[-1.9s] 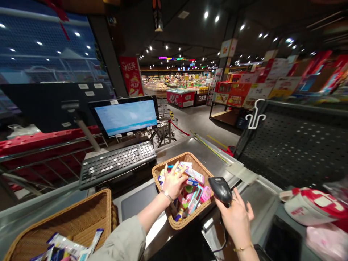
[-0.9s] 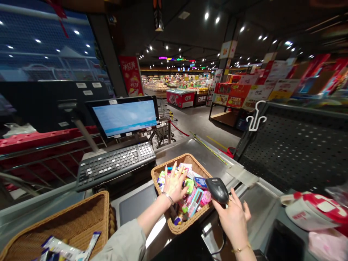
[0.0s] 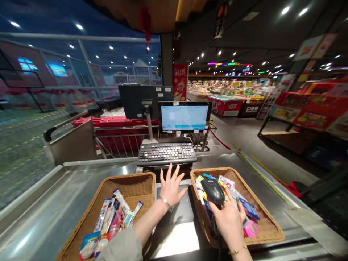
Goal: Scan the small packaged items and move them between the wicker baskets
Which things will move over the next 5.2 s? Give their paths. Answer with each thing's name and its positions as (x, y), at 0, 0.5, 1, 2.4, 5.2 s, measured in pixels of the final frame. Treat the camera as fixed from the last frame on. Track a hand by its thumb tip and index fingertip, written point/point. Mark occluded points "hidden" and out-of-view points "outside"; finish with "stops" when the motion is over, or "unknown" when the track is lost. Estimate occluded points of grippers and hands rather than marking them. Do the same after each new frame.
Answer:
black handheld barcode scanner: (213, 191) (189, 190) (174, 192) (162, 197) (172, 198)
left hand: (187, 189)/(184, 175) (166, 190)/(165, 177) (151, 195)/(149, 182) (117, 214)/(119, 202) (134, 217)/(133, 209)
right hand: (210, 199)/(212, 195) (188, 199)/(190, 194) (172, 200)/(173, 197) (160, 206)/(161, 202) (170, 208)/(172, 204)

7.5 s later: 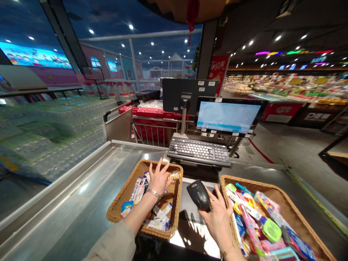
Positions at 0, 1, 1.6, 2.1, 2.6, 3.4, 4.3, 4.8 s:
black handheld barcode scanner: (198, 195) (197, 197) (197, 198) (196, 199) (196, 199) (196, 199) (197, 202) (195, 204)
small yellow and white tube: (173, 177) (178, 179) (179, 178) (179, 178) (180, 178) (180, 178) (180, 183) (180, 184)
left hand: (173, 179)/(171, 178) (176, 180)/(176, 179) (177, 179)/(176, 179) (176, 179)/(177, 178) (177, 179)/(177, 178) (177, 179)/(178, 179) (179, 184)/(177, 187) (179, 187)/(177, 188)
right hand: (202, 207)/(200, 202) (202, 211)/(198, 204) (203, 211)/(198, 205) (203, 212)/(198, 202) (205, 212)/(199, 204) (204, 212)/(199, 206) (206, 216)/(200, 208) (204, 218)/(197, 207)

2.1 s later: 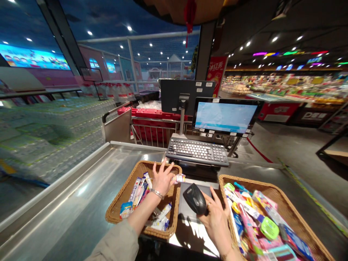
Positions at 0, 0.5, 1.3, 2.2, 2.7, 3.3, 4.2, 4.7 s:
left hand: (175, 179)/(175, 178) (176, 179)/(176, 178) (176, 179)/(176, 179) (178, 184)/(175, 187) (178, 187)/(176, 188) (176, 186)/(176, 188) (178, 183)/(179, 186) (178, 182)/(178, 186)
right hand: (202, 212)/(196, 202) (203, 212)/(197, 203) (203, 211)/(198, 205) (204, 216)/(199, 208) (202, 217)/(196, 207) (202, 217)/(199, 214) (203, 216)/(196, 206) (201, 215)/(195, 205)

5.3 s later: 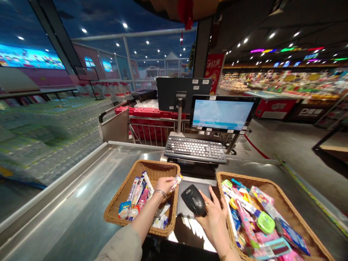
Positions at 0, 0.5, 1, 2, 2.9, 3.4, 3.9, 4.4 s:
black handheld barcode scanner: (194, 200) (195, 200) (194, 200) (194, 190) (207, 189) (225, 197) (242, 206) (260, 217)
small yellow and white tube: (176, 182) (176, 182) (175, 182) (178, 166) (185, 164) (200, 168) (216, 176) (233, 184)
left hand: (177, 181)/(176, 180) (179, 180)/(178, 179) (179, 183)/(177, 185) (177, 170)/(178, 172) (184, 167)/(184, 169) (197, 171)/(198, 172) (211, 175)/(212, 179) (225, 183)/(229, 184)
right hand: (199, 212)/(193, 202) (201, 211)/(196, 203) (199, 211)/(194, 202) (201, 204)/(195, 193) (212, 201)/(209, 191) (226, 206)/(228, 196) (241, 215)/(246, 205) (259, 227)/(263, 218)

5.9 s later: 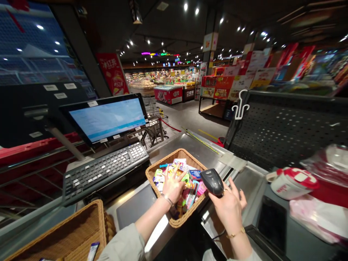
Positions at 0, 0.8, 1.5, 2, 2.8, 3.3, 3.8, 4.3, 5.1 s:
black handheld barcode scanner: (212, 182) (216, 183) (172, 183) (147, 192) (114, 222) (111, 230) (112, 231) (117, 229) (118, 222)
pink packaged item: outside outside outside outside outside outside outside outside (58, 257)
left hand: (185, 186)/(186, 190) (195, 183)/(195, 180) (152, 196)/(150, 186) (122, 216)/(117, 203) outside/(65, 249) outside outside unknown
right hand: (210, 188)/(213, 184) (215, 190)/(217, 186) (170, 191)/(174, 183) (148, 201)/(150, 189) (117, 232)/(117, 221) (112, 241)/(115, 227) (112, 243)/(116, 231) (117, 241)/(121, 227) (121, 235)/(121, 220)

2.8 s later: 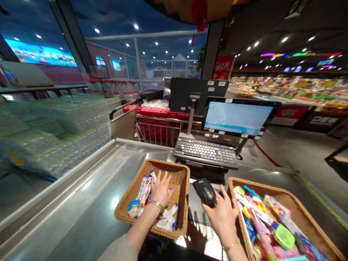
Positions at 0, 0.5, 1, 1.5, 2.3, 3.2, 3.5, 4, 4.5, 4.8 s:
black handheld barcode scanner: (204, 191) (200, 194) (200, 196) (203, 198) (207, 195) (207, 194) (208, 195) stops
pink packaged item: (152, 197) (152, 197) (152, 197) (152, 197) (167, 177) (166, 185) (166, 190) (165, 186) stops
left hand: (172, 189)/(171, 176) (151, 189)/(158, 182) (155, 194)/(156, 198) unknown
right hand: (206, 201)/(206, 193) (200, 203)/(201, 195) (199, 203)/(200, 198) (203, 206)/(204, 199) (208, 206)/(209, 195) (208, 204)/(208, 195) (208, 206)/(210, 196) stops

